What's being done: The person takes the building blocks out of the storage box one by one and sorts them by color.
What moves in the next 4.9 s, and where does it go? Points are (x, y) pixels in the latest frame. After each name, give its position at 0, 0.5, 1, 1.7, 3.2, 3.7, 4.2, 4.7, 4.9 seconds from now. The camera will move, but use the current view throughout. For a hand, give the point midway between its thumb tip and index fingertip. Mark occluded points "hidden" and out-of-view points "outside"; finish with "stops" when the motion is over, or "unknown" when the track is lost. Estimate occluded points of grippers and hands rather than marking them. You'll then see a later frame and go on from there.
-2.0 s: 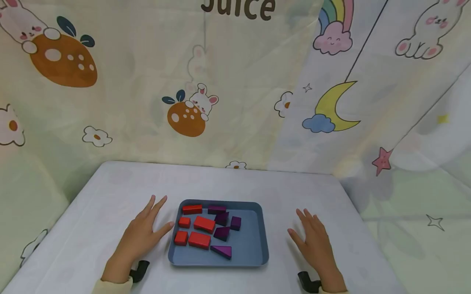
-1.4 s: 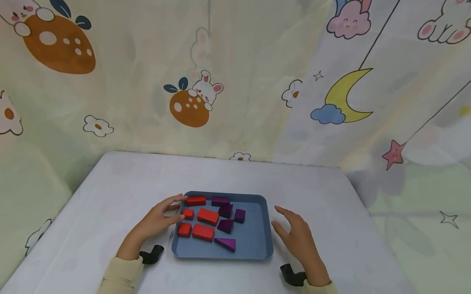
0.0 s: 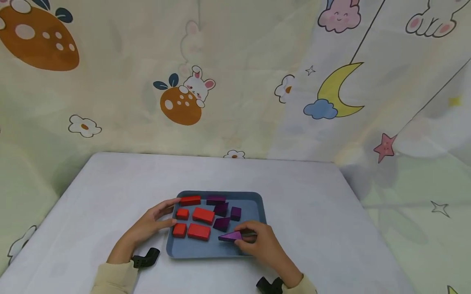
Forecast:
purple triangular wedge block: (232, 237) (255, 216) (273, 200) (278, 200) stops
purple cube block: (235, 214) (235, 214) (235, 214) (235, 214) (235, 214) (235, 212) (237, 212) (250, 203) (262, 201)
right hand: (235, 239) (261, 219) (280, 201) (284, 201) (242, 211) (238, 214) (238, 215) (253, 205) (265, 202)

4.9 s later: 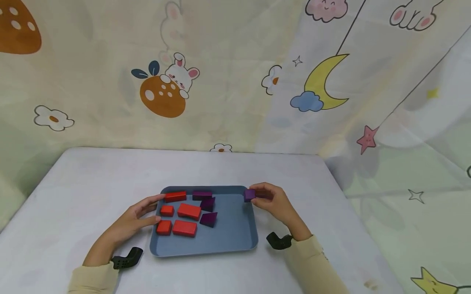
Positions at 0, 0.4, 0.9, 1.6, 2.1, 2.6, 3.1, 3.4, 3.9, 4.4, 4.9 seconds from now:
purple cube block: (249, 195) (271, 188) (283, 186) (280, 191) stops
purple trapezoid block: (208, 219) (208, 219) (208, 219) (208, 219) (208, 219) (208, 219) (208, 219) (208, 219) (216, 214) (243, 200) (278, 191)
right hand: (253, 196) (274, 188) (286, 186) (285, 191) (279, 187) (245, 200) (218, 215) (213, 220) (221, 212) (249, 199) (282, 190)

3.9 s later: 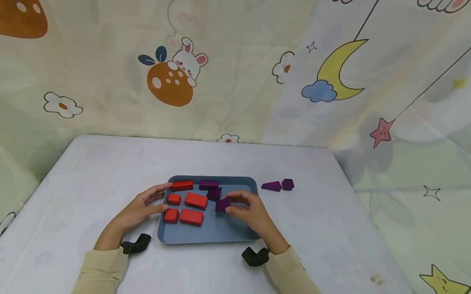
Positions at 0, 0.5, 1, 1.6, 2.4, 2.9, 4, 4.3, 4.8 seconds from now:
purple trapezoid block: (223, 205) (250, 193) (286, 184) (303, 179) (302, 183) stops
purple trapezoid block: (214, 194) (214, 194) (214, 194) (214, 194) (214, 194) (214, 194) (214, 194) (214, 194) (220, 187)
right hand: (227, 204) (256, 191) (290, 183) (310, 176) (310, 177) (290, 174) (225, 191) (220, 195) (226, 187)

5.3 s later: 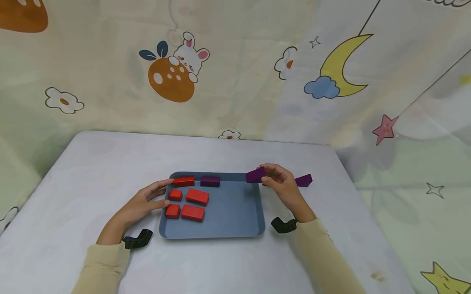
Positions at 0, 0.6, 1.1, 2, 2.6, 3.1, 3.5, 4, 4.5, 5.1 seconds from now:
purple trapezoid block: (255, 176) (306, 172) (323, 174) (319, 181) stops
long purple rectangular block: (210, 181) (210, 181) (210, 181) (210, 181) (210, 181) (210, 181) (210, 181) (210, 181) (211, 181) (224, 178)
right hand: (263, 173) (314, 168) (330, 171) (332, 170) (301, 162) (269, 163) (243, 169) (223, 180) (218, 183) (233, 176)

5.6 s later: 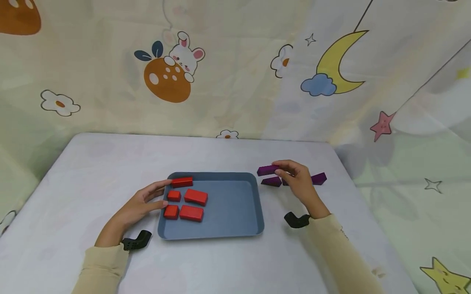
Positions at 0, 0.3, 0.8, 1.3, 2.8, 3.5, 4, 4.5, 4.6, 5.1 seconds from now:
long purple rectangular block: (268, 170) (297, 166) (330, 169) (339, 174) (331, 179) stops
right hand: (277, 168) (305, 165) (339, 168) (347, 173) (291, 169) (241, 185) (212, 200) (198, 214) (196, 215) (201, 210)

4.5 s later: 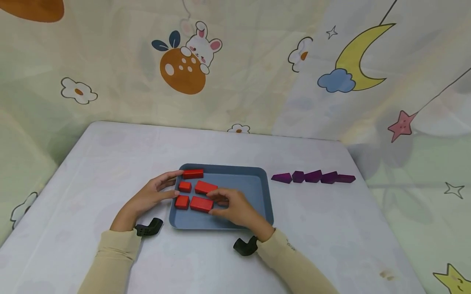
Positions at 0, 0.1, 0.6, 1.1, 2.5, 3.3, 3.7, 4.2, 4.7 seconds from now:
red rectangular block: (202, 204) (201, 205) (208, 203) (236, 188) (284, 191) stops
right hand: (209, 206) (207, 207) (212, 203) (243, 188) (292, 191) (286, 187) (262, 186) (230, 189) (217, 189)

